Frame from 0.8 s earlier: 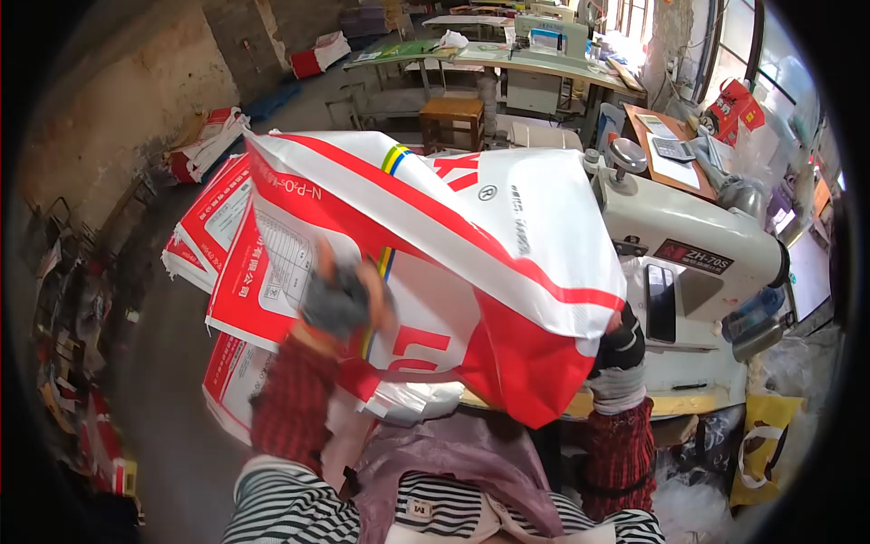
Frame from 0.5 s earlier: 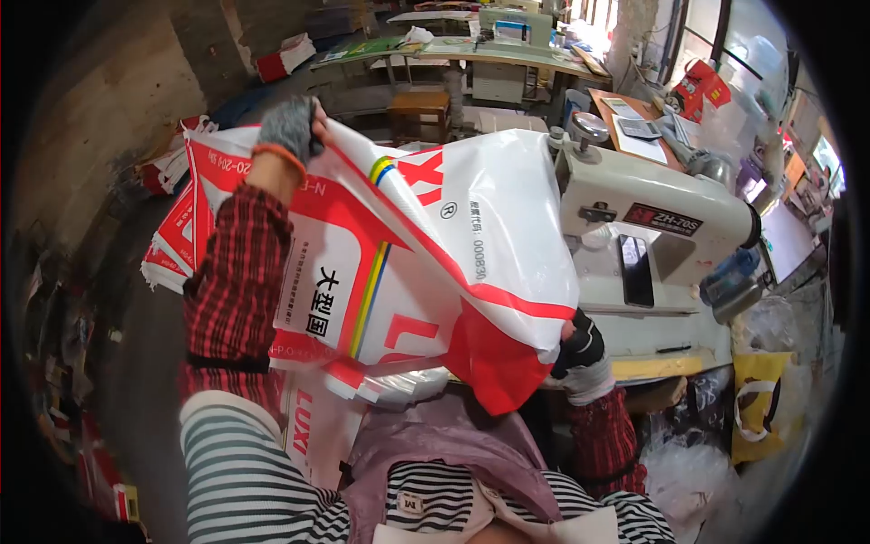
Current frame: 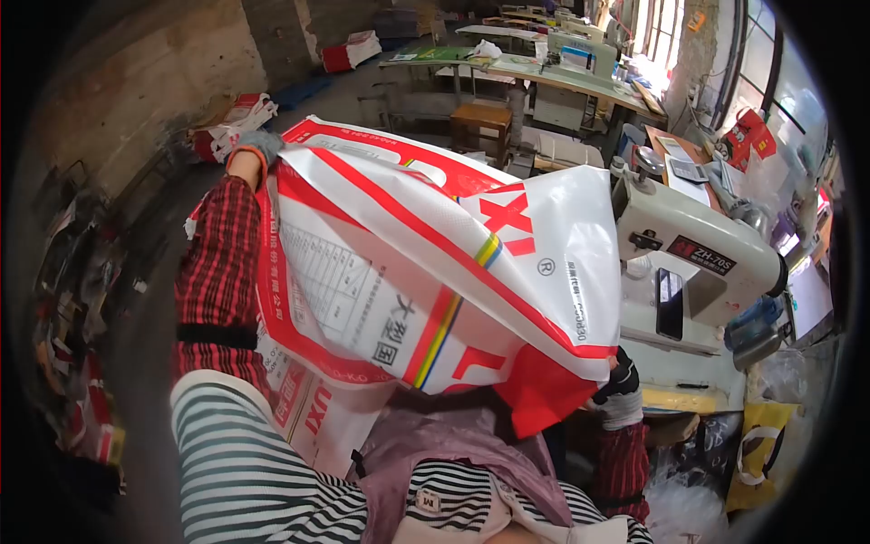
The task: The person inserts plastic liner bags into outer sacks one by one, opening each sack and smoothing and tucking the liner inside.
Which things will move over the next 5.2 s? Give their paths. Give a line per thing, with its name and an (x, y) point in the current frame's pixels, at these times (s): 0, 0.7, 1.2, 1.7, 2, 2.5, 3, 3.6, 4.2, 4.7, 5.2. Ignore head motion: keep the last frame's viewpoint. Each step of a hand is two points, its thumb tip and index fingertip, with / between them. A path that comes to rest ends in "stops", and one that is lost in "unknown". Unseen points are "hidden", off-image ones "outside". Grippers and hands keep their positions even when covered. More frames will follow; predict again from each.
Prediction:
white-fronted red LUXI sack: (428, 279) (344, 240) (370, 310) (345, 315) (288, 382) (279, 379) (298, 349) stops
red and white LUXI sack: (401, 156) (401, 156) (401, 156) (401, 156) (401, 156) (401, 156) (401, 156) (397, 217) (411, 217) (411, 213) (415, 243)
clear plastic liner bag: hidden (532, 250) (532, 250) (532, 250) (532, 250) (532, 250) (532, 250) (504, 287) (501, 287) (470, 292) (432, 336)
left hand: (280, 110)/(263, 130) (195, 254)/(206, 242) (245, 357)/(243, 368) (300, 452)/(302, 448) (317, 501)/(315, 506) (299, 480)/(295, 486) (271, 362)/(261, 354) (489, 289)/(482, 282) (481, 272)/(476, 279) (412, 247)/(411, 258) (338, 299)/(341, 303)
right hand: (585, 379)/(594, 355) (455, 401)/(452, 386) (496, 357)/(491, 344) (517, 343)/(515, 341) (430, 379)/(425, 373) (406, 387)/(403, 378) (396, 410)/(397, 412) (526, 304)/(517, 301) (496, 269)/(495, 276) (503, 336)/(504, 333) (516, 291)/(518, 279)

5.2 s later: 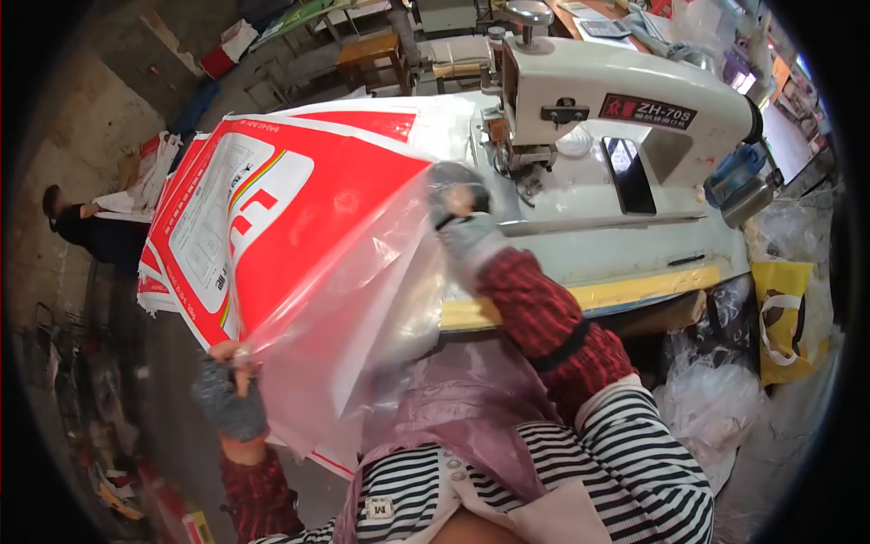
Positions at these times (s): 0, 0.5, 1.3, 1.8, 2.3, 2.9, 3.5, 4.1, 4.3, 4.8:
red and white LUXI sack: (292, 231) (270, 230) (255, 250) (260, 280) (278, 257) (339, 212) (366, 230) (352, 230) (354, 222) (347, 202)
clear plastic liner bag: (353, 320) (320, 310) (270, 390) (310, 424) (299, 389) (459, 270) (475, 289) (473, 245) (486, 250) (514, 252)
left hand: (219, 346)/(228, 346) (187, 326)/(192, 333) (322, 392)/(301, 364) (213, 407)/(208, 405) (71, 307)/(73, 302) (449, 87)/(446, 76) (472, 163)/(466, 164) (443, 279)/(437, 263) (495, 380)/(501, 355) (513, 370)/(521, 354)
right hand: (430, 228)/(429, 214) (404, 221)/(395, 214) (344, 216)/(331, 203) (410, 299)/(395, 288) (430, 320)/(420, 305) (505, 340)/(502, 333) (548, 367)/(550, 367) (518, 259)/(515, 259) (524, 265)/(523, 266) (512, 281)/(509, 279)

